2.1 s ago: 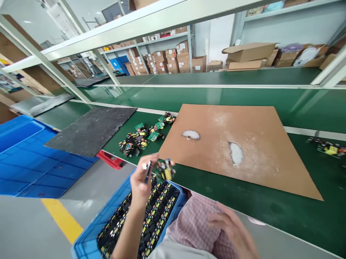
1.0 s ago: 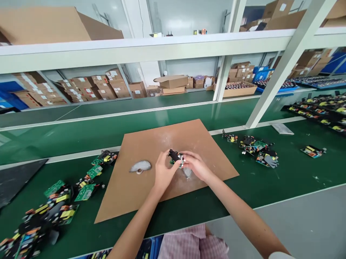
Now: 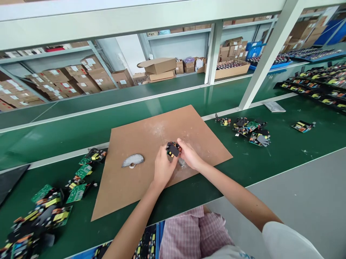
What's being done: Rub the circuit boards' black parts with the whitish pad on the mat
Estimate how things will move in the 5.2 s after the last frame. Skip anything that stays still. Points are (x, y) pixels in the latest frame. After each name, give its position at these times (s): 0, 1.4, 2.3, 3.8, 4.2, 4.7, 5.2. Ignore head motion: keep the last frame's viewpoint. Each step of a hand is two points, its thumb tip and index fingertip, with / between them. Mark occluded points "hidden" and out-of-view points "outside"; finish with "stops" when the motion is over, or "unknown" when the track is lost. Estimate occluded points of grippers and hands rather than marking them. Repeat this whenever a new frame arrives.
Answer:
left hand: (176, 153)/(171, 144) (180, 157)/(170, 140) (178, 158)/(170, 143) (178, 158)/(170, 145) (179, 160)/(174, 147) (179, 158)/(171, 142) (177, 156)/(170, 141)
right hand: (177, 139)/(174, 145) (174, 145)/(175, 150) (176, 142)/(174, 148) (173, 147)/(171, 151) (167, 158)/(165, 154) (169, 154)/(170, 151) (170, 153)/(170, 146)

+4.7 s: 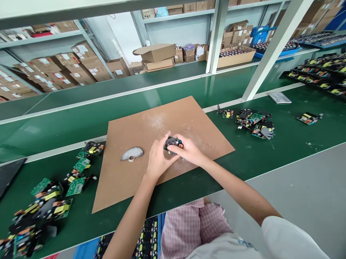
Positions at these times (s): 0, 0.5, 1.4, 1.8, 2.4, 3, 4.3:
green circuit board with black cover and yellow parts: (174, 144) (174, 142) (174, 143) (174, 143) (177, 145) (179, 136) (182, 145)
left hand: (179, 151)/(170, 135) (177, 150)/(169, 134) (176, 149)/(167, 139) (175, 148)/(170, 136) (179, 151)/(174, 138) (181, 153)/(171, 131) (185, 160)/(174, 143)
right hand: (168, 147)/(169, 144) (169, 146)/(170, 139) (171, 144)/(169, 139) (169, 146)/(169, 139) (173, 146)/(170, 136) (181, 130)/(178, 130) (178, 145)/(181, 143)

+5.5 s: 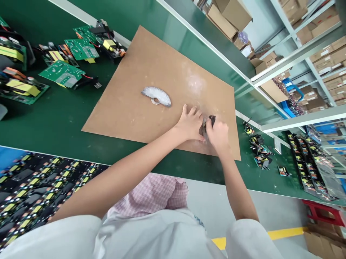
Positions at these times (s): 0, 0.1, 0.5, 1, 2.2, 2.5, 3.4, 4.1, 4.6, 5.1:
green circuit board with black cover and yellow parts: (210, 122) (211, 131) (211, 130) (211, 115) (210, 130) (212, 118) (207, 119) (204, 101) (208, 110) (206, 112)
right hand: (209, 120)/(210, 121) (208, 122)/(210, 124) (209, 122)/(210, 124) (210, 118)/(210, 120) (208, 121)/(209, 123) (210, 119)/(210, 120) (208, 119)/(209, 120) (206, 109)/(208, 107) (208, 110)/(210, 111) (206, 111)/(209, 110)

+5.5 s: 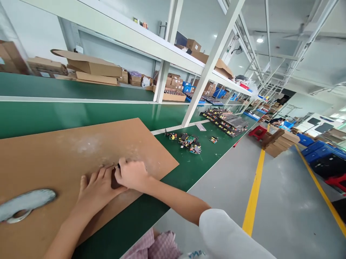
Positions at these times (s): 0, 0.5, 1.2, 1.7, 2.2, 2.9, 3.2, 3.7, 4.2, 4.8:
green circuit board with black cover and yellow parts: (118, 168) (115, 162) (120, 164) (141, 168) (147, 165) (164, 170) (149, 177) (142, 179) (131, 167) (139, 182)
left hand: (122, 180)/(113, 167) (125, 186)/(113, 170) (123, 183)/(108, 170) (129, 186)/(118, 170) (139, 179)/(117, 167) (146, 191)/(129, 176) (142, 192)/(126, 174) (143, 193)/(127, 177) stops
right hand: (117, 168)/(122, 164) (118, 168)/(122, 165) (122, 167)/(124, 163) (136, 166)/(137, 167) (143, 161)/(145, 161) (160, 165)/(161, 166) (145, 176)/(147, 174) (135, 175)/(138, 173) (131, 170)/(135, 168) (131, 176)/(136, 174)

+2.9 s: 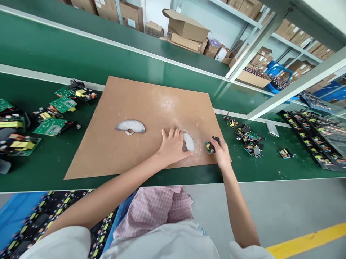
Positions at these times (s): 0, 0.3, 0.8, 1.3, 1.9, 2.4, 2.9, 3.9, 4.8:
green circuit board with black cover and yellow parts: (213, 145) (199, 143) (192, 140) (187, 126) (188, 141) (190, 127) (190, 130) (186, 126) (189, 137)
right hand: (213, 139)/(211, 140) (197, 139)/(197, 139) (188, 134)/(190, 134) (186, 129)/(189, 129) (185, 133)/(188, 134) (187, 128)/(190, 129) (187, 129)/(190, 130) (186, 128)/(188, 128) (187, 133)/(189, 133)

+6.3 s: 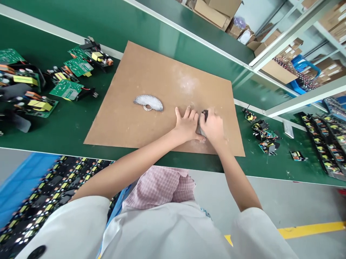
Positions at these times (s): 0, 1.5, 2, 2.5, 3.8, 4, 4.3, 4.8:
green circuit board with black cover and yellow parts: (204, 116) (216, 120) (214, 121) (215, 125) (203, 128) (202, 128) (201, 121) (203, 126)
left hand: (204, 137)/(200, 115) (216, 126)/(221, 111) (210, 128)/(219, 110) (212, 130)/(216, 119) (200, 135)/(199, 114) (200, 137)/(199, 117) stops
right hand: (203, 115)/(205, 115) (227, 114)/(220, 107) (217, 117)/(213, 110) (221, 116)/(218, 115) (204, 118)/(203, 122) (202, 120)/(201, 124) (203, 116)/(201, 118) (204, 117)/(205, 118)

